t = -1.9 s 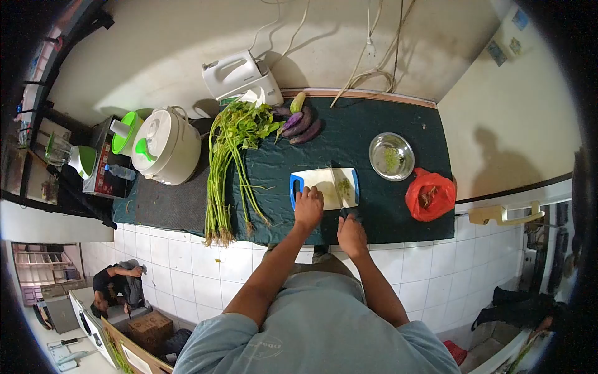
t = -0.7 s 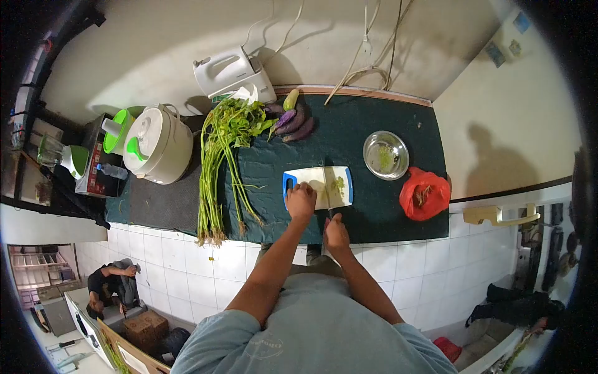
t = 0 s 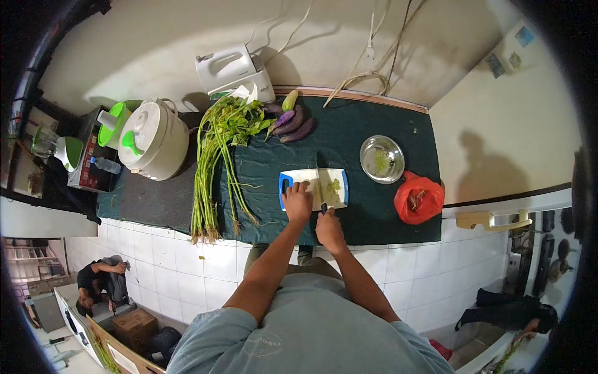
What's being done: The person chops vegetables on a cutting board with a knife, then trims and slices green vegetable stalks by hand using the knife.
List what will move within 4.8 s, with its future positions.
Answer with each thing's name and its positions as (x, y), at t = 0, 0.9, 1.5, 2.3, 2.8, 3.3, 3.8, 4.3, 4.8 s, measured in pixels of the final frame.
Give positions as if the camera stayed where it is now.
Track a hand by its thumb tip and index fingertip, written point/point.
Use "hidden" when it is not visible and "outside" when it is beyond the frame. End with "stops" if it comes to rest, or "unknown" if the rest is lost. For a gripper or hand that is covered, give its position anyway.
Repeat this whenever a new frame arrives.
kitchen knife with black handle: (320, 190) (317, 189) (314, 187) (312, 184) (312, 189) (326, 187) (314, 201) (322, 202) (344, 190)
white and blue cutting board: (314, 189) (314, 189) (314, 189) (314, 189) (314, 189) (314, 189) (315, 190) (313, 189) (336, 178)
chopped green vegetable bits: (334, 187) (334, 187) (334, 187) (334, 187) (334, 187) (334, 187) (334, 187) (333, 187) (354, 172)
left hand: (310, 193)/(307, 186) (305, 206)/(307, 193) (304, 205)/(304, 190) (301, 204)/(305, 190) (301, 206)/(306, 191) (306, 206)/(309, 187) (289, 194)/(282, 184) (286, 187)/(278, 183) (302, 187)/(303, 178)
right hand: (320, 212)/(329, 211) (318, 213)/(326, 213) (315, 213)/(324, 211) (313, 209)/(322, 208) (314, 213)/(323, 210) (331, 215)/(340, 214) (327, 230)/(335, 228) (342, 231)/(350, 228) (361, 219)/(368, 221)

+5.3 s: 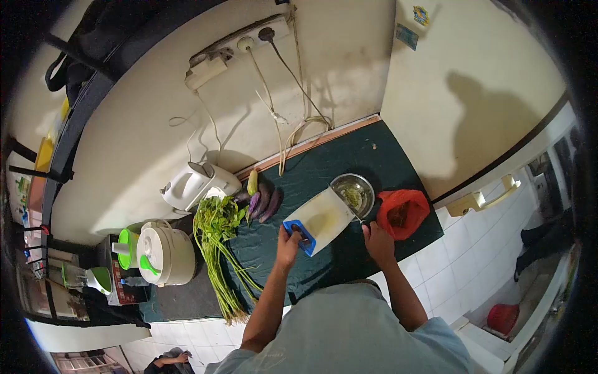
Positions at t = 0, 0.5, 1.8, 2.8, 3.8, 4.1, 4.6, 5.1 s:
kitchen knife with black handle: (351, 210) (350, 214) (313, 267) (312, 275) (326, 263) (339, 254) (329, 261) (324, 252)
white and blue cutting board: (319, 221) (316, 226) (303, 255) stops
long leafy green stalk: (235, 265) (235, 265) (235, 265) (238, 271) (246, 256) (263, 267) (269, 283) (268, 282)
left hand: (299, 234)/(297, 224) (299, 242)/(295, 233) (275, 262)/(277, 259) (250, 285)/(252, 279) (277, 265)/(285, 256) (295, 253)/(300, 243) (305, 266)/(308, 262) (303, 268)/(308, 263)
right hand: (363, 227)/(372, 231) (365, 236)/(371, 238) (338, 279)/(346, 274) (333, 287)/(343, 284) (347, 280)/(356, 279) (351, 271)/(359, 273) (338, 276)/(347, 276) (329, 270)/(339, 270)

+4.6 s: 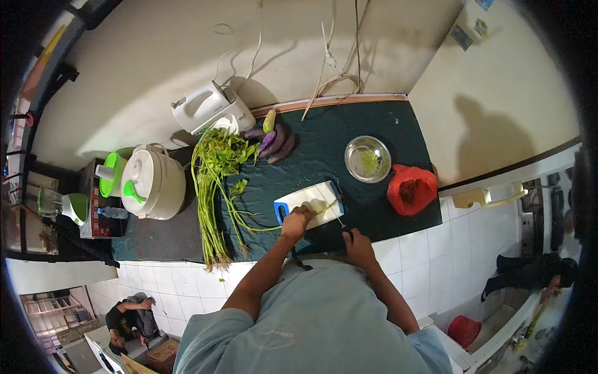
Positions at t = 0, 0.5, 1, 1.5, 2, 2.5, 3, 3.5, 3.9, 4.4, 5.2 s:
kitchen knife with black handle: (338, 216) (333, 206) (329, 205) (320, 195) (307, 193) (307, 193) (307, 193) (307, 193) (308, 193) (351, 211) (314, 209)
long leafy green stalk: (266, 229) (267, 228) (266, 227) (263, 225) (257, 234) (281, 234) (280, 233) (263, 230) (264, 226) (275, 222) (276, 220)
stalk root end: hidden hidden (337, 194) (337, 194) (334, 196) (421, 199) hidden hidden hidden hidden hidden
left hand: (309, 218)/(313, 214) (308, 219)/(313, 214) (309, 219)/(314, 214) (303, 221)/(308, 216) (291, 222)/(295, 216) (322, 215)/(327, 206) (317, 219)/(325, 207) (290, 225)/(290, 215) (280, 219)/(283, 210) (294, 216)/(296, 211) (296, 214)/(297, 210)
right hand: (346, 233)/(352, 237) (337, 226)/(344, 229) (334, 224)/(340, 228) (325, 220)/(333, 218) (327, 205)/(327, 200) (416, 204)/(419, 203) (344, 213)/(345, 194) (328, 197)/(327, 194) (315, 226)/(324, 213) (356, 238)/(366, 237) (322, 235)/(330, 229)

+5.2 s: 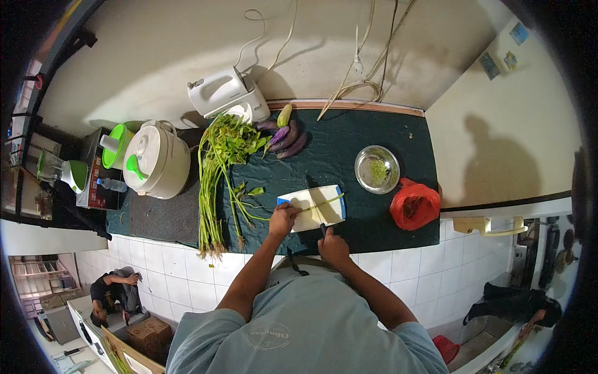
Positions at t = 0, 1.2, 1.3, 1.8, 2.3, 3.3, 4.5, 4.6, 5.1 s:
kitchen knife with black handle: (317, 211) (317, 199) (319, 193) (313, 185) (382, 170) (425, 181) (406, 178) (382, 175) (359, 172)
long leafy green stalk: (278, 217) (266, 227) (267, 229) (279, 219) (292, 213) (294, 214) (291, 216) (291, 217) (296, 226)
left hand: (298, 213)/(300, 209) (297, 223)/(298, 217) (300, 226)/(300, 220) (310, 223)/(312, 218) (313, 216)/(314, 212) (312, 215)/(314, 208) (310, 216)/(313, 208) (309, 219)/(315, 211) (307, 230)/(312, 224)
right hand: (322, 238)/(330, 234) (323, 225)/(330, 222) (322, 224)/(331, 222) (323, 222)/(329, 215) (364, 208)/(371, 212) (422, 207)/(430, 203) (408, 206)/(416, 202) (382, 211)/(388, 207) (345, 208)/(352, 210)

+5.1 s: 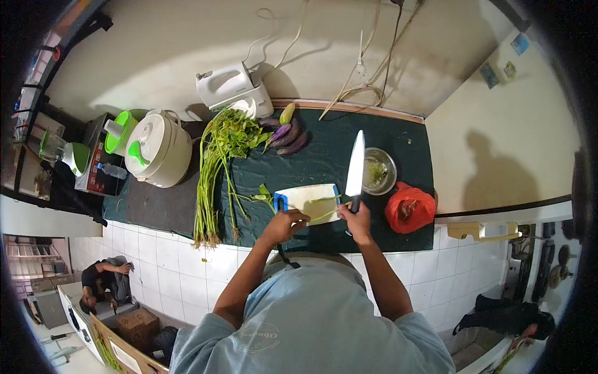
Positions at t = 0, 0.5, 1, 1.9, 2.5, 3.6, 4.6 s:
kitchen knife with black handle: (356, 171) (349, 174) (349, 182) (340, 195) (340, 200) (309, 200) (312, 185)
long leafy green stalk: (292, 220) (292, 212) (292, 210) (288, 201) (287, 200) (285, 200) (290, 211)
left hand: (302, 224)/(307, 219) (282, 213)/(281, 213) (278, 212)/(283, 211) (299, 209)/(305, 203) (299, 206)/(304, 201) (296, 206)/(302, 200) (301, 224)/(310, 216)
right hand: (341, 206)/(347, 208) (341, 203)/(347, 206) (348, 209)/(352, 214) (344, 221)/(350, 223) (342, 221)/(350, 219) (314, 225)/(321, 221) (314, 221)/(323, 218)

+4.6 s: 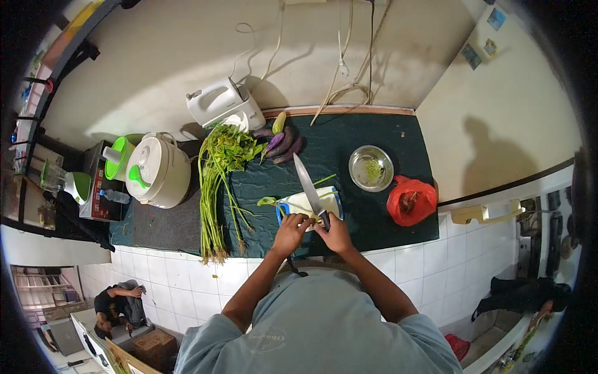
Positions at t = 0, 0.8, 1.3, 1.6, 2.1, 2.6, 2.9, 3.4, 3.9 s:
kitchen knife with black handle: (310, 190) (353, 170) (316, 205) (310, 210) (308, 215) (308, 206) (309, 185) (318, 169) (325, 170)
long leafy green stalk: (292, 218) (305, 215) (298, 218) (297, 217) (291, 221) (284, 231) (299, 227) (306, 225) (313, 222)
left hand: (304, 229)/(312, 220) (295, 218)/(295, 213) (297, 221)/(294, 223) (293, 222)/(290, 225) (292, 223)/(290, 226) (290, 227)/(290, 228) (297, 217)/(304, 222) (307, 216)/(311, 215) (312, 218)/(312, 212)
right hand: (316, 225)/(325, 220) (345, 204)/(353, 207) (325, 230)/(331, 228) (315, 236)/(323, 230) (311, 238)/(319, 230) (316, 231)/(323, 229) (308, 220)/(319, 215) (311, 209)/(324, 203) (319, 210)/(327, 204)

